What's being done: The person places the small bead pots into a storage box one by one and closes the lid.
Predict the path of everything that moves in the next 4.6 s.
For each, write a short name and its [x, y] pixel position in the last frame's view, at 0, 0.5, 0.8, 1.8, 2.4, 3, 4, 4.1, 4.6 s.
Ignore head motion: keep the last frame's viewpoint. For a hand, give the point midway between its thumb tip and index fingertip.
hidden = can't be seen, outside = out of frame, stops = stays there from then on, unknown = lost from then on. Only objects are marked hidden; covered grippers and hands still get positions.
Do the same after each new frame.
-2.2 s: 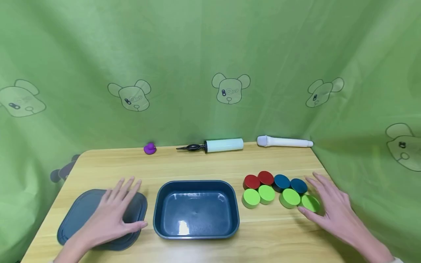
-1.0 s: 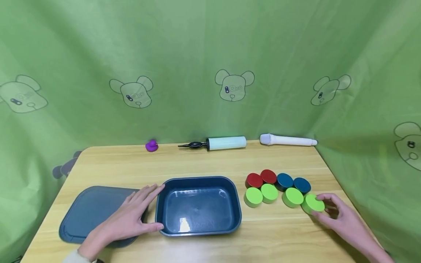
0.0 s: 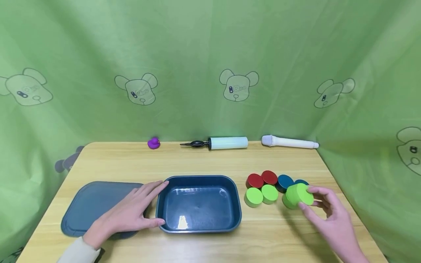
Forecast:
lime green bead pot: [300, 195] [264, 191] [236, 188] [190, 194] [179, 193] [176, 191] stops
right hand: [312, 196] [276, 192] [247, 190] [201, 194] [193, 197] [197, 190] [252, 181] [258, 182] [286, 190]

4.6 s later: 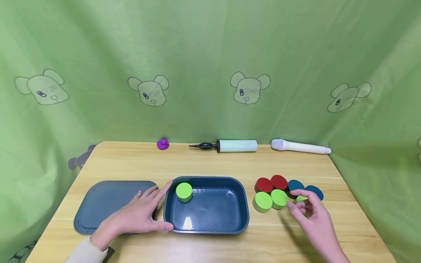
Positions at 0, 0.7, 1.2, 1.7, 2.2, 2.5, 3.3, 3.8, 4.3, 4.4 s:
lime green bead pot: [303, 202] [304, 205] [303, 205] [301, 206] [301, 204] [293, 201] [261, 188] [234, 190] [217, 191] [215, 191]
right hand: [297, 196] [314, 203] [310, 203] [307, 203] [308, 203] [302, 200] [271, 190] [245, 191] [228, 192] [226, 192]

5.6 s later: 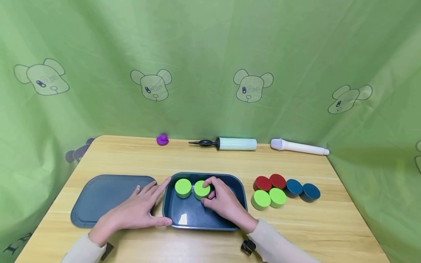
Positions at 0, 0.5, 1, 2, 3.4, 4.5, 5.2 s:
right hand: [213, 193] [214, 190] [217, 186] [252, 185] [284, 198] [287, 196] [284, 192]

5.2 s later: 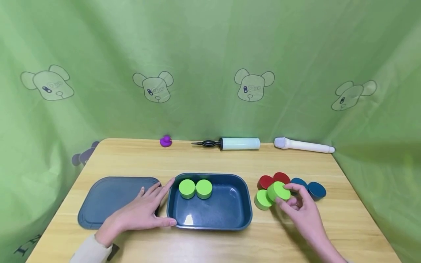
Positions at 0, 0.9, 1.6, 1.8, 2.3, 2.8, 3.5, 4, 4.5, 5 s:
lime green bead pot: [279, 192] [251, 187] [235, 184] [230, 184] [221, 188] stops
right hand: [289, 191] [261, 188] [245, 186] [240, 187] [231, 189] [229, 192] [232, 191] [255, 188] [274, 193] [274, 199]

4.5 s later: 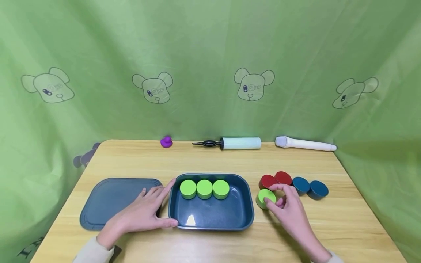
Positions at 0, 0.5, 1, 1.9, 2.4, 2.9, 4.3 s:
lime green bead pot: [266, 199] [268, 199] [267, 200] [244, 191] [238, 193] [235, 194] [236, 190]
right hand: [275, 193] [276, 198] [274, 201] [254, 190] [248, 195] [247, 196] [265, 189]

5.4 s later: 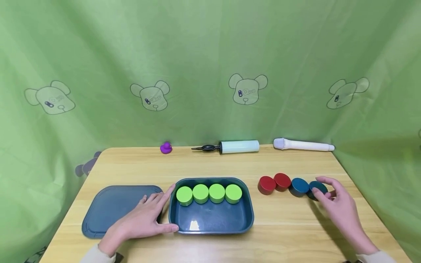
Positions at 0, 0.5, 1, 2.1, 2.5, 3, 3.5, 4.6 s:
dark blue bead pot: [318, 190] [318, 190] [318, 190] [271, 190] [231, 201] [205, 208] [189, 213] [182, 214]
right hand: [322, 183] [326, 188] [326, 189] [281, 190] [242, 201] [215, 210] [201, 215] [207, 208]

